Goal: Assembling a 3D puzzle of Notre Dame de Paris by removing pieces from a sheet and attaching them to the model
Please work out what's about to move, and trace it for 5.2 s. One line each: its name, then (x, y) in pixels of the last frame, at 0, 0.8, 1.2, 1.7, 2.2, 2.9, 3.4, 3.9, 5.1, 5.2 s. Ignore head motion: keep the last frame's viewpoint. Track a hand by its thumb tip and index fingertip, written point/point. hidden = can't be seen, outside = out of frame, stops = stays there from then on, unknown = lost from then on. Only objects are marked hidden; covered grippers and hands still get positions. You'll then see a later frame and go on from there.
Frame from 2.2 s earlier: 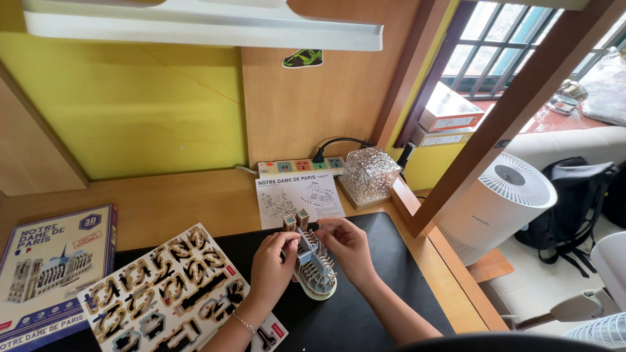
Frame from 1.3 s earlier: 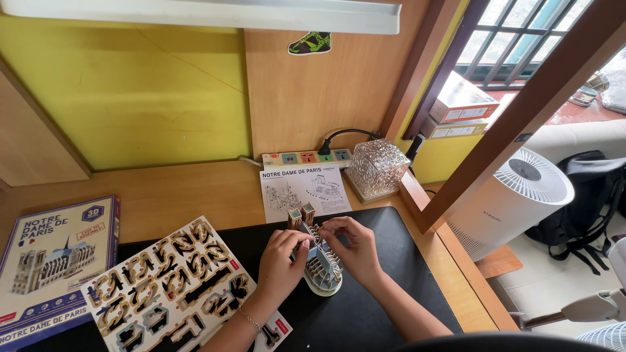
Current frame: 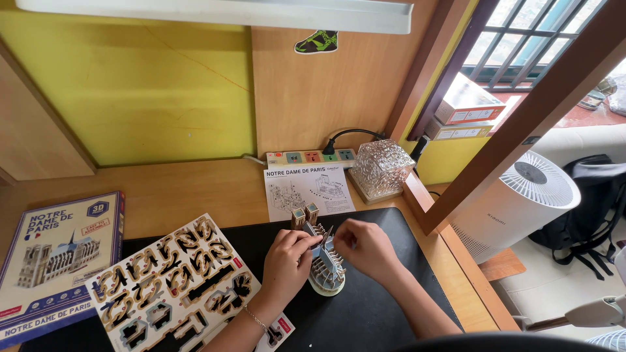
left hand: (307, 247)/(320, 236) (307, 248)/(320, 237) (307, 248)/(319, 238) (307, 248)/(316, 244) (310, 249)/(320, 238) (308, 249)/(320, 237) (301, 242)/(312, 231) (289, 230)/(286, 216) (285, 229)/(290, 220) (295, 236)/(301, 227)
right hand: (338, 243)/(337, 243) (329, 248)/(333, 249) (329, 249)/(332, 251) (318, 244)/(326, 244) (329, 250)/(335, 252) (330, 250)/(335, 253) (320, 241)/(328, 244) (320, 245)/(331, 247) (332, 249)/(332, 252) (333, 250)/(332, 252)

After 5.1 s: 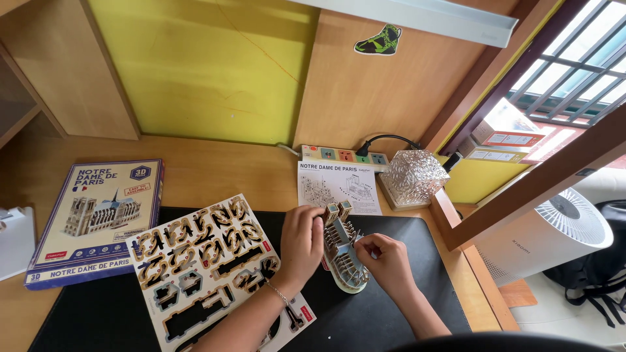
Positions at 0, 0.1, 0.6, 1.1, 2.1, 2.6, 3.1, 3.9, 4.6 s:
left hand: (320, 220)/(325, 212) (330, 227)/(337, 220) (339, 241)/(353, 233) (339, 241)/(353, 235) (341, 241)/(351, 242) stops

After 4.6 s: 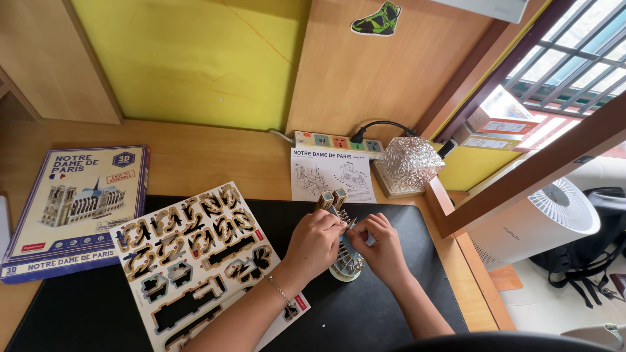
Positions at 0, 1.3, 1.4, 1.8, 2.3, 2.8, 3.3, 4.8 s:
Notre Dame cathedral puzzle model: (343, 241) (344, 240) (344, 240) (343, 240) (342, 239) (344, 239) (344, 240) (341, 227)
left hand: (339, 230)/(348, 228) (333, 230)/(348, 225) (333, 229)/(348, 225) (334, 228)/(349, 225) (336, 229)/(347, 227) (335, 229)/(347, 226) (332, 229)/(347, 224) (309, 200)/(308, 193)
right hand: (350, 232)/(352, 237) (357, 231)/(359, 237) (354, 233)/(356, 237) (353, 235)/(353, 236) (352, 236)/(354, 237) (359, 236)/(359, 236) (363, 234)/(358, 232) (355, 270)/(365, 216)

